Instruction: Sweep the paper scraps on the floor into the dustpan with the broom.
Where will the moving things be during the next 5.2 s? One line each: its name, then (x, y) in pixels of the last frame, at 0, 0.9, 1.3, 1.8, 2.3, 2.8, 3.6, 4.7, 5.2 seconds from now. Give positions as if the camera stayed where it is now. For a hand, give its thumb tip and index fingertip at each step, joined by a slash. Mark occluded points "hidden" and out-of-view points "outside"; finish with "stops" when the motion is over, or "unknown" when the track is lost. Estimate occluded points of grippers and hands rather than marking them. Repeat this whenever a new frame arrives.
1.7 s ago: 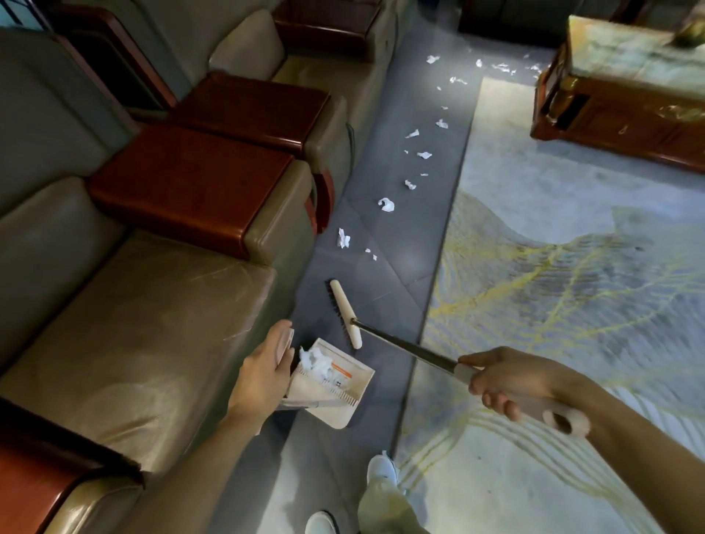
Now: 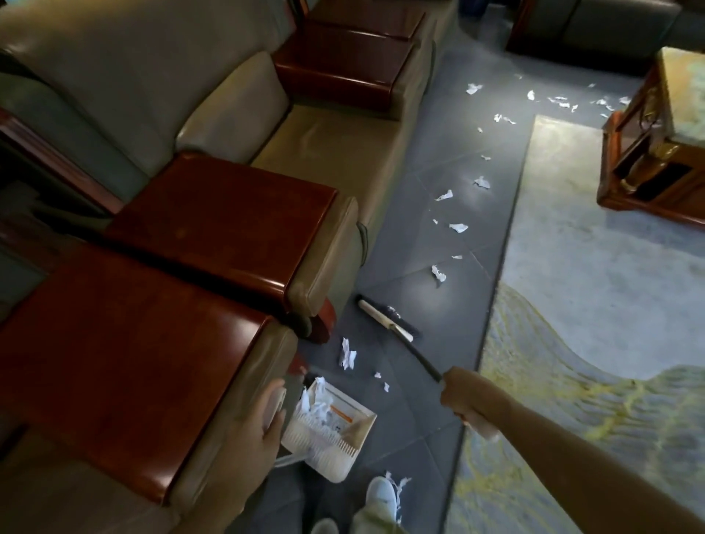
broom with cream head and metal handle: (416, 353) (469, 420) (535, 291) (542, 181) (538, 163) (539, 178) (568, 116) (533, 98) (540, 101)
cream long-handled dustpan: (328, 429) (371, 434) (452, 309) (478, 215) (500, 180) (504, 182) (502, 142) (501, 97) (492, 120)
left hand: (284, 410)/(283, 386) (341, 387)/(347, 356) (412, 270)/(414, 247) (455, 194)/(456, 180) (470, 168)/(477, 151) (470, 159)/(469, 148) (474, 121)/(471, 111) (478, 63)/(476, 56) (473, 90)/(473, 77)
right hand: (448, 399)/(448, 396) (553, 505)/(536, 475) (565, 337)/(560, 334) (562, 210)/(559, 212) (559, 183)/(558, 186) (578, 197)/(568, 204) (629, 128)/(605, 135) (561, 106)/(555, 115) (572, 113)/(566, 117)

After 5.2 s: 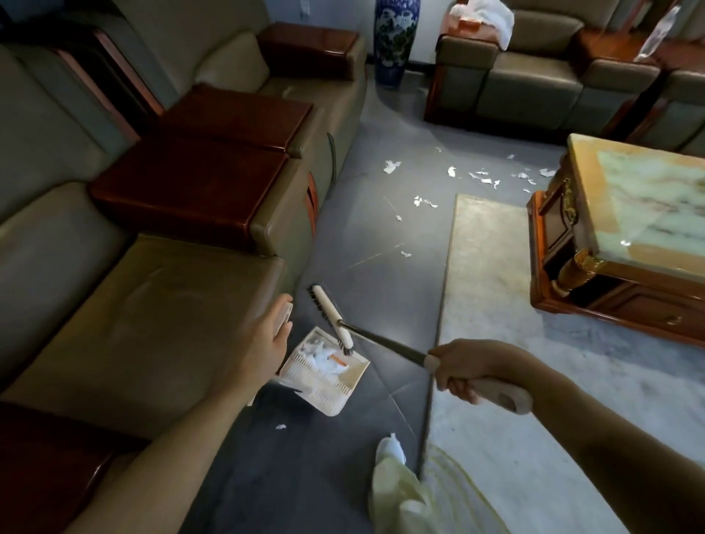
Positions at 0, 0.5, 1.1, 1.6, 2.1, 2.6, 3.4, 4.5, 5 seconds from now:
broom with cream head and metal handle: (391, 347) outside outside outside (422, 354) (467, 207) (458, 152) (465, 107) (461, 111)
cream long-handled dustpan: (323, 372) outside outside outside (319, 367) (395, 212) (421, 158) (419, 135) (418, 119)
left hand: (289, 321)/(290, 296) outside outside outside (283, 338)/(283, 314) (371, 188)/(369, 173) (403, 140)/(404, 131) (399, 122)/(398, 115) (395, 111)/(395, 100)
right hand: (437, 383)/(434, 378) outside outside outside (500, 399)/(487, 394) (489, 225)/(489, 232) (477, 164)/(475, 172) (481, 114)/(479, 124) (473, 122)/(472, 127)

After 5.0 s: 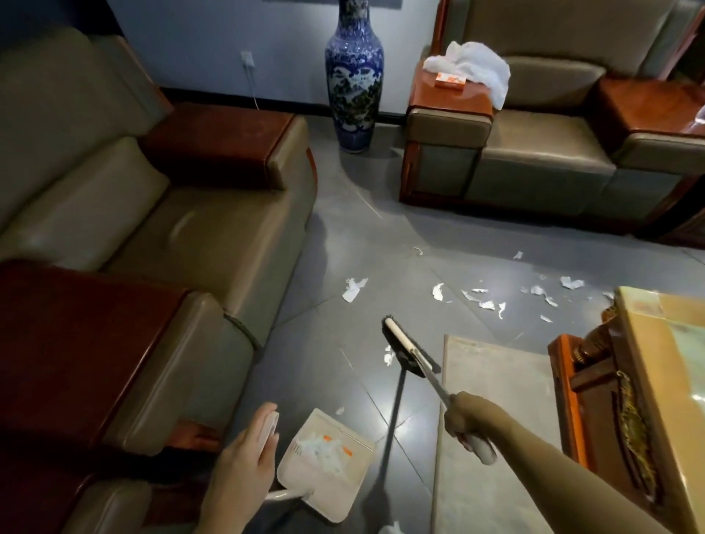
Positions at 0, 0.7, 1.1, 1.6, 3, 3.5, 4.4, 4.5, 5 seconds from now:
broom with cream head and metal handle: (430, 377) (372, 367) (390, 239) (387, 201) (508, 183) (485, 188) (467, 134) (466, 134) (436, 131)
cream long-handled dustpan: (326, 464) (310, 395) (327, 290) (330, 228) (421, 172) (444, 165) (424, 136) (418, 135) (386, 116)
left hand: (273, 443)/(275, 409) (275, 361)/(280, 339) (289, 269)/(291, 254) (303, 198)/(304, 184) (418, 146)/(429, 140) (455, 142)/(466, 136) (419, 115)/(428, 110) (409, 111)/(417, 105) (384, 91)/(392, 88)
right hand: (456, 429)/(455, 420) (430, 399)/(410, 384) (427, 258)/(417, 255) (406, 217)/(400, 221) (508, 197)/(509, 204) (469, 199)/(468, 209) (468, 149)/(465, 148) (467, 147)/(464, 146) (432, 141)/(429, 139)

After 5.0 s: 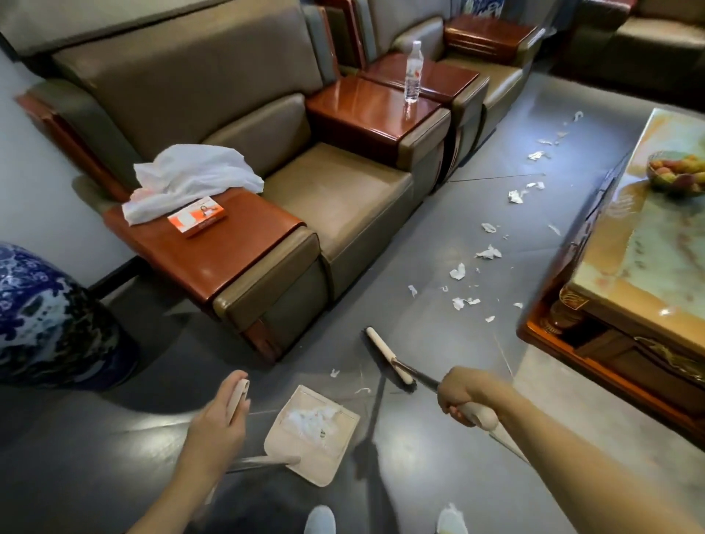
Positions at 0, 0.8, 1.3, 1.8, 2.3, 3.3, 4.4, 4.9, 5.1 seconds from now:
broom with cream head and metal handle: (422, 378) (360, 361) (492, 255) (555, 226) (515, 227) (475, 215) (439, 206) (488, 239) (501, 229)
cream long-handled dustpan: (312, 435) (299, 372) (412, 274) (461, 226) (472, 214) (444, 211) (401, 231) (418, 240) (427, 242)
small crumpled white paper scrap: (458, 303) (458, 303) (458, 303) (458, 303) (501, 211) hidden hidden hidden hidden
left hand: (247, 402)/(245, 377) (260, 335)/(264, 317) (376, 246)/(376, 231) (439, 201)/(443, 190) (456, 196)/(461, 181) (427, 182)/(428, 173) (365, 208)/(365, 198) (386, 216)/(382, 205) (386, 217)/(382, 205)
right hand: (449, 405)/(447, 409) (409, 397)/(397, 388) (535, 279)/(519, 279) (568, 249)/(563, 257) (522, 250)/(514, 252) (499, 228)/(491, 238) (455, 224)/(456, 228) (515, 259)/(510, 261) (536, 247)/(527, 255)

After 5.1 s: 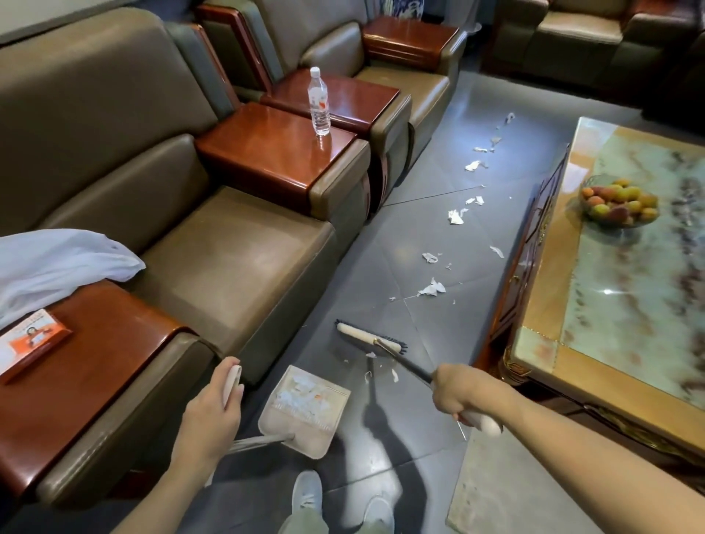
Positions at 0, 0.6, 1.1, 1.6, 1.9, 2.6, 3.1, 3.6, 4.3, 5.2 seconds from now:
broom with cream head and metal handle: (408, 364) (395, 418) (430, 351) (449, 340) (484, 280) (475, 276) (469, 278) (429, 266) (361, 304) (399, 301)
cream long-handled dustpan: (304, 411) (304, 438) (301, 430) (340, 381) (388, 326) (429, 279) (407, 290) (358, 301) (316, 313) (355, 304)
large crumpled white paper scrap: (432, 287) (432, 287) (432, 287) (432, 287) (432, 287) (416, 300) hidden hidden hidden hidden
left hand: (239, 384)/(237, 360) (238, 405)/(237, 379) (237, 402)/(235, 375) (302, 350)/(307, 328) (359, 298)/(361, 278) (410, 251)/(415, 235) (387, 254)/(389, 240) (321, 277)/(323, 261) (286, 275)/(289, 261) (343, 264)/(346, 250)
right hand: (450, 403)/(442, 402) (429, 467)/(431, 472) (452, 400)/(450, 397) (479, 386)/(473, 386) (502, 308)/(498, 313) (496, 305)/(487, 304) (512, 304)/(492, 306) (460, 285)/(454, 287) (389, 320)/(383, 325) (425, 324)/(415, 324)

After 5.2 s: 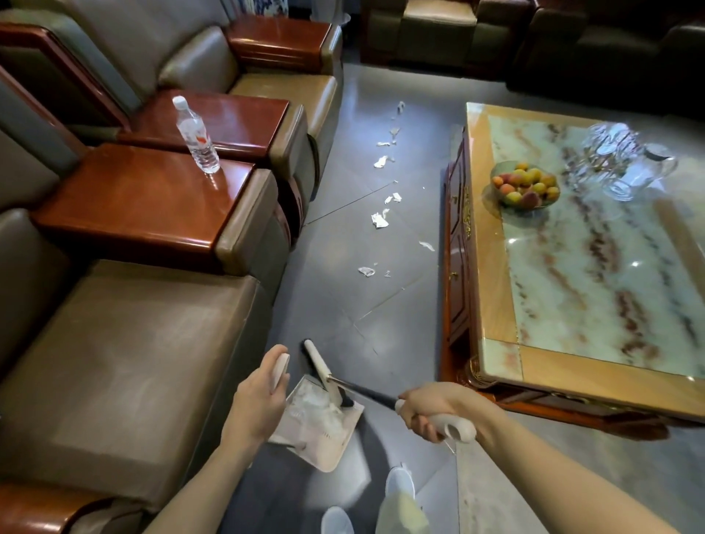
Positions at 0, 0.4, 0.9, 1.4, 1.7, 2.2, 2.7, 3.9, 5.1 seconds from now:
broom with cream head and metal handle: (369, 393) (400, 303) (442, 209) (447, 207) (441, 207) (413, 217) (420, 197) (415, 166) (443, 108)
cream long-handled dustpan: (318, 424) (341, 347) (381, 226) (381, 192) (379, 185) (377, 195) (374, 201) (350, 177) (399, 107)
left hand: (287, 374)/(286, 350) (302, 314)/(299, 293) (351, 212)/(348, 198) (354, 181)/(355, 168) (356, 178)/(358, 163) (359, 172)/(359, 161) (353, 176)/(351, 166) (328, 167)/(326, 152) (381, 98)/(377, 92)
right hand: (409, 423)/(394, 414) (441, 332)/(440, 331) (463, 231)/(455, 236) (460, 224)/(463, 224) (456, 230)/(456, 227) (448, 232)/(433, 230) (453, 211)/(439, 211) (459, 171)/(440, 171) (455, 115)/(455, 120)

